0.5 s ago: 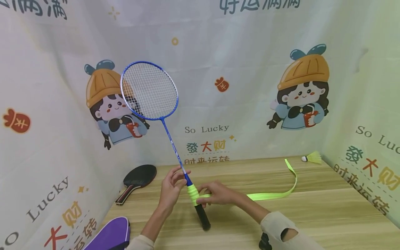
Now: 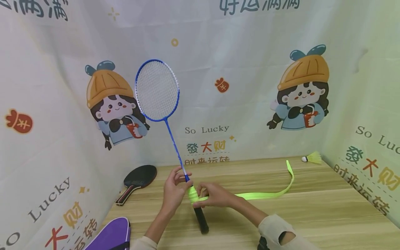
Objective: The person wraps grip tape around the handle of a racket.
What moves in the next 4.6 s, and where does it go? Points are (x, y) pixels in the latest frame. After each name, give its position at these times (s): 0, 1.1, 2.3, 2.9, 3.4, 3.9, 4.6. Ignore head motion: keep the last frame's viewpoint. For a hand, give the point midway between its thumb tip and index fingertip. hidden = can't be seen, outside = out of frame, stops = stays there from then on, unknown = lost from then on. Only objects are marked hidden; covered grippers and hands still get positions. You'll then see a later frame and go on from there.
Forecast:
neon green grip tape: (250, 196) (250, 198) (248, 197) (249, 196) (249, 196) (209, 198) (211, 195)
right hand: (192, 196) (195, 195) (194, 196) (200, 197) (199, 196) (194, 194) (199, 193)

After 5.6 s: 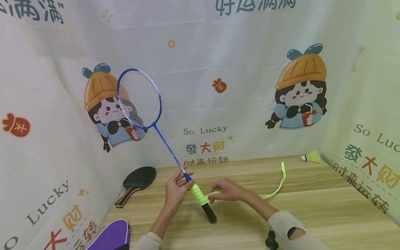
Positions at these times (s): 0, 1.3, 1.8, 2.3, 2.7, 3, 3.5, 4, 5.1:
right hand: (204, 193) (197, 198) (202, 196) stops

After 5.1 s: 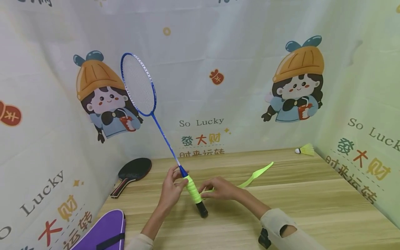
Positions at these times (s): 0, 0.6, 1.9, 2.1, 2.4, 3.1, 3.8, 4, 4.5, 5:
blue badminton racket: (163, 135) (164, 136) (169, 137) (170, 135) (171, 132) (164, 132) (163, 128) (165, 125) stops

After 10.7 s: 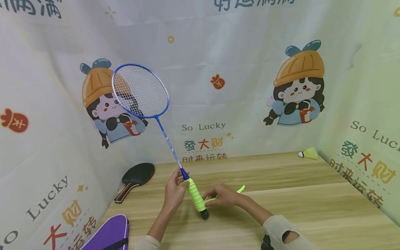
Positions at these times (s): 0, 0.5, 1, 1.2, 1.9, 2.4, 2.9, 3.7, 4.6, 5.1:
blue badminton racket: (168, 140) (164, 141) (166, 134) (166, 133) (162, 135) (164, 131) (161, 134) (159, 139) (161, 138) (163, 139)
neon green grip tape: (201, 202) (200, 199) (202, 195) (202, 195) (200, 195) (198, 194) (197, 194) stops

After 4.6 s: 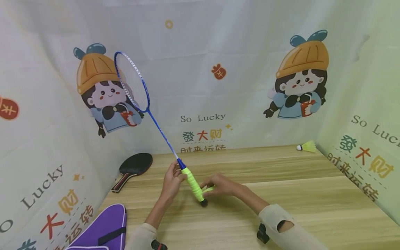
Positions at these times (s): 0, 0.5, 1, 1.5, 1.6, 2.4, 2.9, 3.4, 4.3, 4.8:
blue badminton racket: (159, 129) (161, 131) (165, 129) (167, 129) (167, 129) (169, 130) (169, 129) (165, 129) (164, 130) (163, 133)

